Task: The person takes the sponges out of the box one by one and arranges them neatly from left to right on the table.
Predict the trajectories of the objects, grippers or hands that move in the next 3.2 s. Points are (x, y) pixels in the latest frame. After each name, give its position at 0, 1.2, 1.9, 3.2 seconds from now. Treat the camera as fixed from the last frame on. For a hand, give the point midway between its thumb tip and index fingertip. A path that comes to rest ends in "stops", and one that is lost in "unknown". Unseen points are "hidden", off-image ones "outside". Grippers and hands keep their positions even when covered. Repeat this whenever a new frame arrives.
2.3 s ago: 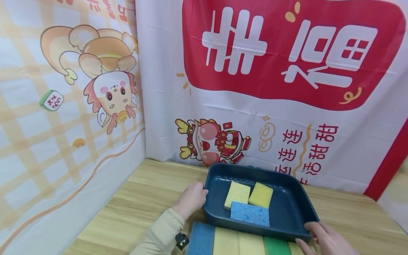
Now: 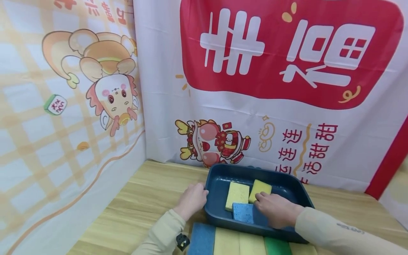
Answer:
blue speckled sponge: (249, 214) (246, 214) (246, 213) (270, 196)
right hand: (257, 215) (255, 215) (255, 214) (278, 207)

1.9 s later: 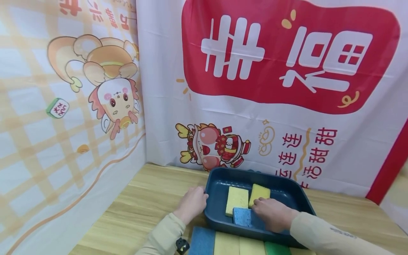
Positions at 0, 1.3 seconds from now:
blue speckled sponge: (247, 218) (271, 201)
right hand: (255, 219) (278, 212)

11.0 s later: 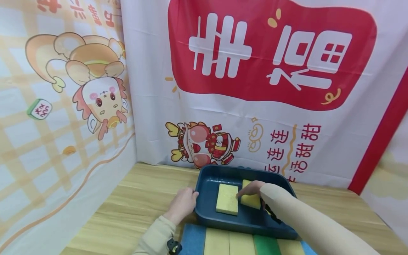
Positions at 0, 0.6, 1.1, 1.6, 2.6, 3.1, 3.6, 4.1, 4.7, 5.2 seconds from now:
bright yellow sponge: (251, 195) (251, 195) (252, 198) (251, 197) (251, 197) (251, 197) (253, 197) (258, 196) (266, 198) (275, 197)
right hand: (241, 192) (243, 193) (242, 196) (241, 197) (242, 198) (242, 199) (245, 196) (252, 195) (258, 197) (267, 198)

